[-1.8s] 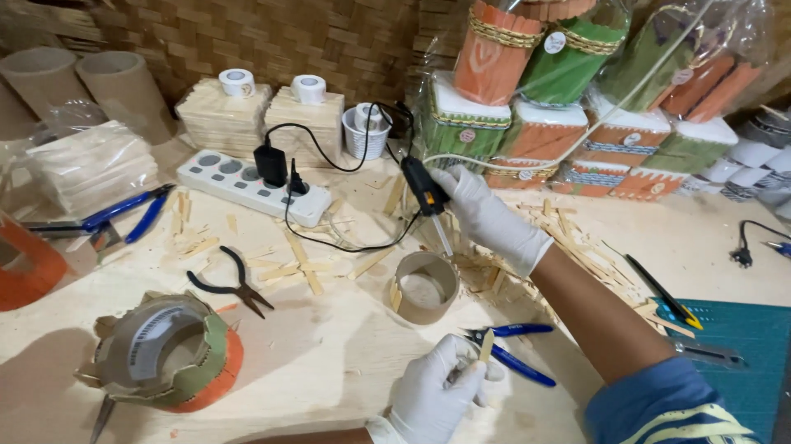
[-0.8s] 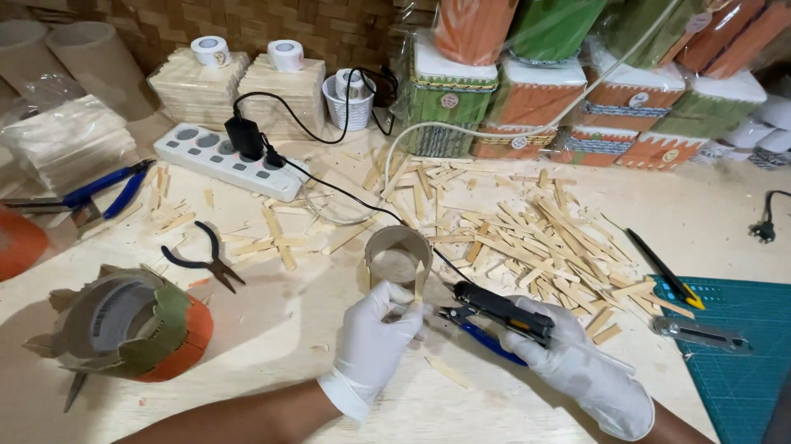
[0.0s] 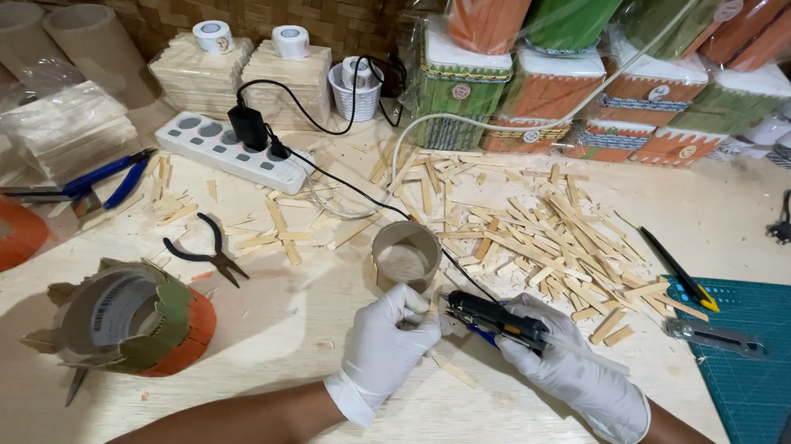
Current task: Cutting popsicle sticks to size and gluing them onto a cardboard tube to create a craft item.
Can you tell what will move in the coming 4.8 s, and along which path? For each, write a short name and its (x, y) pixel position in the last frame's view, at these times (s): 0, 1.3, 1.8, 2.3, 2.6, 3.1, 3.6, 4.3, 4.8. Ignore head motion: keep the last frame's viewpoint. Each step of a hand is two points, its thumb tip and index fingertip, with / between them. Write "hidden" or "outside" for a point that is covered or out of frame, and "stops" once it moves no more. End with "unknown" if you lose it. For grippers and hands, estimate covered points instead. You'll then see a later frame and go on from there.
black hot glue gun: (497, 321) (502, 319) (498, 322) (495, 320) (498, 308) (491, 183) (397, 178) (400, 188) (400, 188)
pointed popsicle stick piece: (434, 300) (436, 302) (435, 300) (436, 296) (442, 305) (443, 297) (449, 313) (467, 319) outside
left hand: (434, 321)/(421, 324) (439, 319)/(425, 324) (438, 321)/(424, 322) (435, 319)/(422, 322) (434, 329)/(427, 327) (435, 323)/(429, 319) (436, 334)/(431, 328) (457, 341)/(465, 344) outside
right hand: (500, 339)/(494, 326) (501, 339)/(494, 328) (496, 337)/(498, 317) (495, 337)/(494, 315) (499, 317)/(484, 315) (506, 202)/(497, 168) (433, 179)/(401, 161) (478, 344)/(469, 316) outside

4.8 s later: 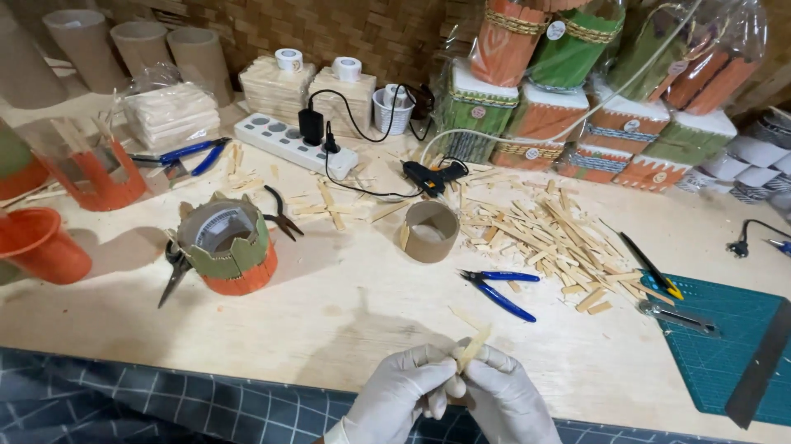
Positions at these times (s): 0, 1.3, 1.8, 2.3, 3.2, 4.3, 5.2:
short cardboard tube partly covered with sticks: (429, 232) (435, 256) (450, 317) (437, 327) stops
pointed popsicle stick piece: (472, 349) (534, 347) (494, 312) (481, 333) (434, 344) stops
left hand: (453, 361)/(463, 362) (429, 281)/(437, 273) (433, 345)/(427, 332) (439, 355)/(434, 353) (433, 360)/(444, 334) (432, 357)/(442, 341) (433, 358)/(443, 333)
right hand: (464, 361)/(453, 381) (532, 361)/(514, 351) (487, 328)/(491, 318) (479, 351)/(488, 331) (452, 366)/(458, 347) (452, 357)/(462, 341) (454, 361)/(456, 347)

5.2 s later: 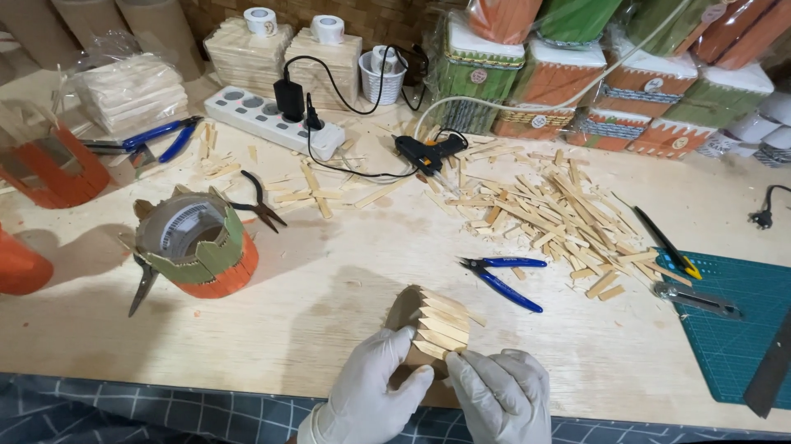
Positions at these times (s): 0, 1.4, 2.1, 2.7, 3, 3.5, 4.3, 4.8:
pointed popsicle stick piece: (431, 350) (428, 358) (429, 365) (427, 365) (428, 367) (429, 369) (429, 368) (426, 362)
left hand: (429, 368)/(440, 338) (416, 352)/(432, 336) (417, 360)/(428, 355) (415, 357)/(419, 350) (414, 358)/(420, 359) (417, 363)/(412, 371) (418, 361)/(418, 368) (413, 355)/(436, 336)
right hand: (452, 366)/(454, 355) (448, 390)/(459, 352) (449, 370)/(457, 381) (459, 381)/(465, 354) (458, 381)/(463, 361) (456, 384)/(463, 367) (455, 385)/(460, 370) (461, 383)/(464, 361)

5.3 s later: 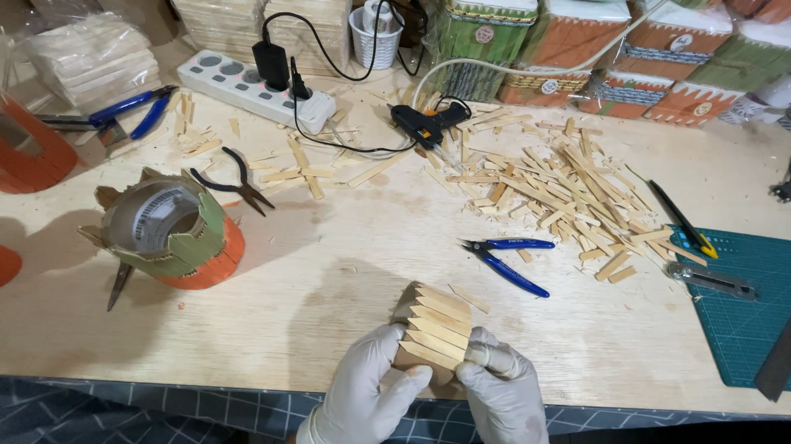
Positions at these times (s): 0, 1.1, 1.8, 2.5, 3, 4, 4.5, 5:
short cardboard tube partly covered with sticks: (431, 329) (432, 327) (408, 234) (432, 210) (427, 220) stops
pointed popsicle stick piece: (429, 355) (428, 360) (427, 251) hidden hidden hidden hidden hidden
pointed popsicle stick piece: (468, 298) (468, 298) (464, 300) (483, 178) (469, 154) (470, 173) (468, 166) (391, 120)
left hand: (425, 367)/(442, 343) (418, 359)/(433, 339) (405, 275)/(405, 255) (453, 247)/(453, 220) (451, 145)/(447, 138) (451, 147)/(465, 148) (452, 161)/(452, 148) (374, 120)/(360, 112)
right hand: (462, 373)/(472, 352) (457, 375)/(462, 364) (479, 309)/(488, 305) (502, 164)/(500, 157) (485, 165)/(485, 153) (497, 182)/(500, 187) (489, 172)/(492, 181) (472, 123)/(460, 98)

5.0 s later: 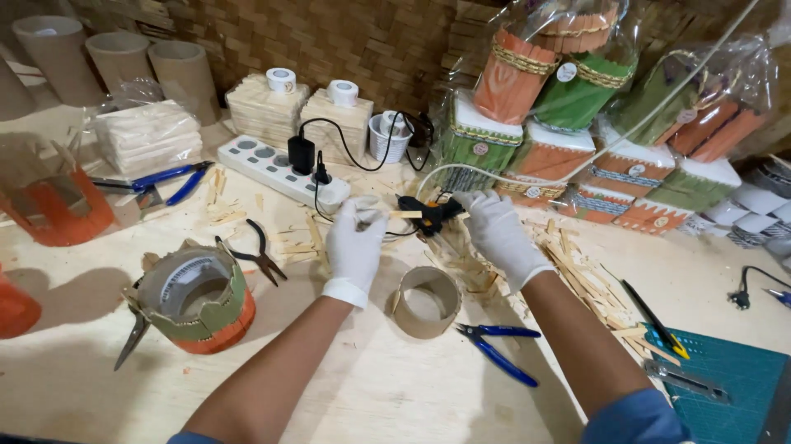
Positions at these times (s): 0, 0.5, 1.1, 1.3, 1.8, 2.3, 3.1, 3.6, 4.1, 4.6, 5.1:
black hot glue gun: (428, 213) (435, 207) (469, 235) (461, 243) (461, 244) (463, 243) (462, 243) (459, 246) (457, 247) (456, 248) (450, 213)
pointed popsicle stick piece: (403, 215) (407, 220) (409, 227) (411, 230) (409, 234) (408, 234) (407, 235) (408, 236) (409, 236) (408, 236) (382, 205)
left hand: (390, 215)/(378, 207) (389, 226)/(379, 201) (395, 231)/(384, 207) (400, 232)/(387, 207) (405, 237)/(393, 211) (404, 237)/(393, 212) (403, 237)/(392, 210) (402, 237)/(389, 207) (402, 237)/(387, 208) (400, 237)/(384, 208) (370, 206)/(345, 190)
right hand: (469, 221)/(461, 199) (457, 217)/(445, 191) (465, 249)/(473, 238) (457, 258)/(459, 255) (449, 256)/(455, 264) (441, 252)/(446, 264) (439, 255)/(447, 267) (455, 252)/(461, 252) (453, 259)/(462, 250) (449, 258)/(470, 259) (464, 237)/(461, 207)

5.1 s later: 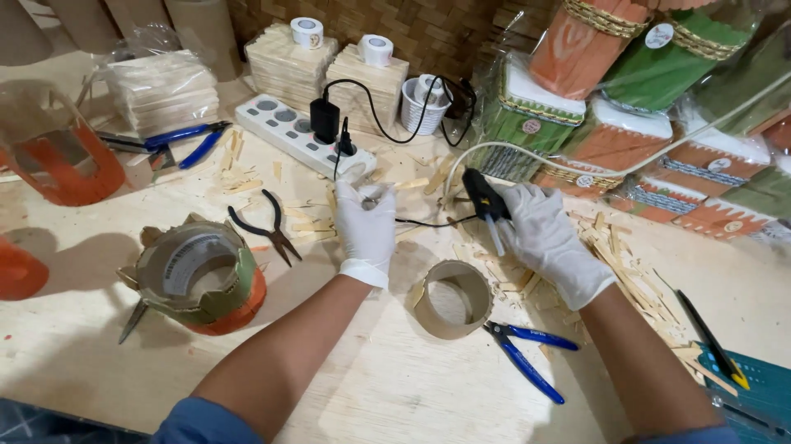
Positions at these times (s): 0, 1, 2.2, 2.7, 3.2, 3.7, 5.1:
black hot glue gun: (486, 199) (469, 207) stops
short cardboard tube partly covered with sticks: (451, 300) (451, 300) (459, 292) (527, 320) (538, 327) (542, 335) (533, 317)
pointed popsicle stick piece: hidden hidden hidden (546, 348) (555, 357) (562, 364) (553, 348)
pointed popsicle stick piece: (409, 185) (533, 305) (563, 330) (542, 375) (548, 368) (549, 369) (548, 358)
left hand: (395, 185)/(369, 165) (516, 291)/(528, 228) (464, 345)/(458, 316) (536, 378)/(549, 367) (550, 386)/(562, 367) (544, 392)/(584, 366) (551, 359)/(572, 328)
right hand: (499, 227)/(498, 193) (547, 304)/(532, 299) (571, 353)/(568, 347) (560, 396)/(571, 401) (574, 393)/(580, 392) (574, 391)/(580, 394) (584, 389)/(592, 357)

